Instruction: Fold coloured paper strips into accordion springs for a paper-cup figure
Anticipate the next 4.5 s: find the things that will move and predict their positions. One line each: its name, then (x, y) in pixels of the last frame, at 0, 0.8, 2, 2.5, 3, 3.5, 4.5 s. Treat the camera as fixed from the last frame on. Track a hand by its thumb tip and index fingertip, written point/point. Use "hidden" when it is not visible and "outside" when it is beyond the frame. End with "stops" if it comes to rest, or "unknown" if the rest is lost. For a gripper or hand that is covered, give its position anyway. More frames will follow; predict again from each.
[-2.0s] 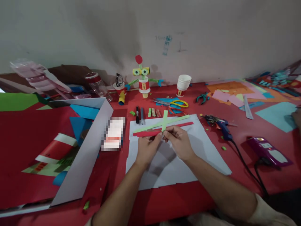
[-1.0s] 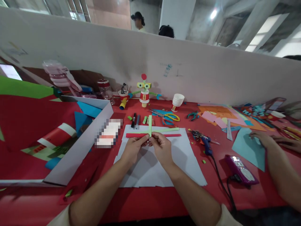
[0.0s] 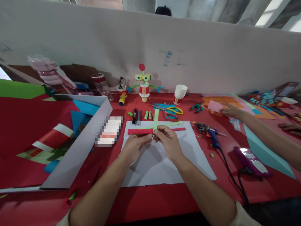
left hand: (153, 134)/(152, 134) (154, 132)/(154, 134) (152, 133)/(148, 133) (153, 134)/(150, 132) (156, 137)/(154, 126) (151, 134)/(150, 134) (154, 132)/(152, 130)
right hand: (155, 131)/(154, 131) (154, 134)/(153, 131) (152, 135)/(153, 128) (152, 136)/(153, 131) (156, 132)/(156, 133) (153, 137)/(152, 134) (158, 129)/(160, 129)

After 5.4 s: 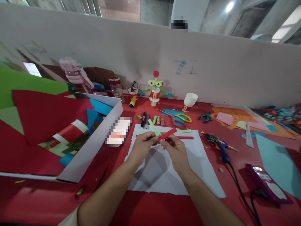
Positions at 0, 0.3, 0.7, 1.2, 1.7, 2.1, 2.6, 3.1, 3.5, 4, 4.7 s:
left hand: (160, 137)/(159, 141) (159, 138)/(160, 142) (160, 138)/(159, 142) (163, 139)/(161, 141) (160, 136)/(156, 139) (161, 138)/(159, 138) (161, 137)/(160, 135) (164, 138)/(160, 137) (163, 137)/(161, 136) (164, 141)/(162, 136) (162, 139)/(159, 136)
right hand: (160, 140)/(161, 137) (160, 140)/(159, 140) (163, 138)/(161, 139) (162, 139)/(162, 138) (158, 143)/(158, 137) (163, 141)/(159, 138) (161, 140)/(159, 135) (163, 136)/(161, 137) (164, 136)/(163, 135) (166, 135)/(164, 137) (165, 137)/(163, 138)

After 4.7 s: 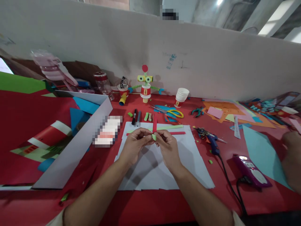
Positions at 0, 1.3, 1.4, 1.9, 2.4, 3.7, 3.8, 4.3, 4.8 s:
right hand: (155, 134)/(154, 135) (153, 134)/(151, 133) (152, 135)/(150, 134) (154, 132)/(154, 135) (155, 132)/(151, 136) (151, 138)/(152, 129) (151, 138)/(152, 130) (155, 135)/(152, 134) (154, 134)/(153, 133)

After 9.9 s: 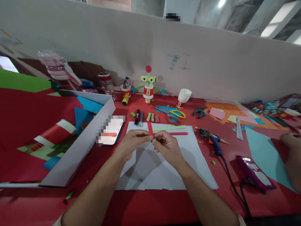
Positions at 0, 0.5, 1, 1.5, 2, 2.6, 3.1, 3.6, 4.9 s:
red and green folded paper strips: (152, 136) (150, 139) (151, 137) (150, 139) (156, 137) (159, 134) (158, 135) (157, 137) (153, 135)
left hand: (154, 138)/(152, 139) (153, 139)/(149, 138) (153, 136)/(150, 136) (154, 137)/(149, 137) (151, 134)/(151, 130) (158, 137)/(156, 135) (157, 137)/(157, 134) (155, 137)/(154, 133) (154, 136)/(151, 133)
right hand: (153, 142)/(153, 140) (152, 142)/(154, 139) (152, 142)/(152, 135) (153, 141)/(152, 139) (159, 136)/(159, 135) (161, 134)/(162, 133) (158, 135)/(160, 134) (157, 136)/(159, 135) (154, 139)/(154, 133)

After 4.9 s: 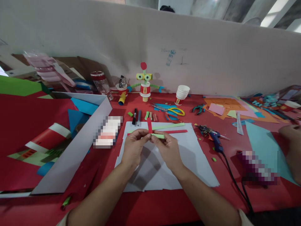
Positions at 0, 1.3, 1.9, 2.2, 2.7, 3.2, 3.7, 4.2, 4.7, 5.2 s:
red and green folded paper strips: (151, 134) (151, 135) (152, 140) (152, 137) (152, 135) (151, 134) (154, 133) (153, 133) stops
left hand: (152, 135)/(149, 132) (151, 135)/(148, 137) (154, 144)/(149, 142) (153, 140)/(149, 141) (153, 139)/(147, 142) (153, 136)/(148, 140) (152, 132)/(153, 135) (154, 134)/(154, 134) (149, 132)/(149, 134) (151, 134)/(149, 131)
right hand: (152, 138)/(152, 132) (150, 141)/(150, 137) (152, 141)/(150, 141) (151, 139)/(150, 140) (151, 139)/(151, 140) (150, 139)/(148, 135) (156, 132)/(155, 136) (154, 134)/(152, 135) (152, 138)/(151, 132) (156, 136)/(151, 133)

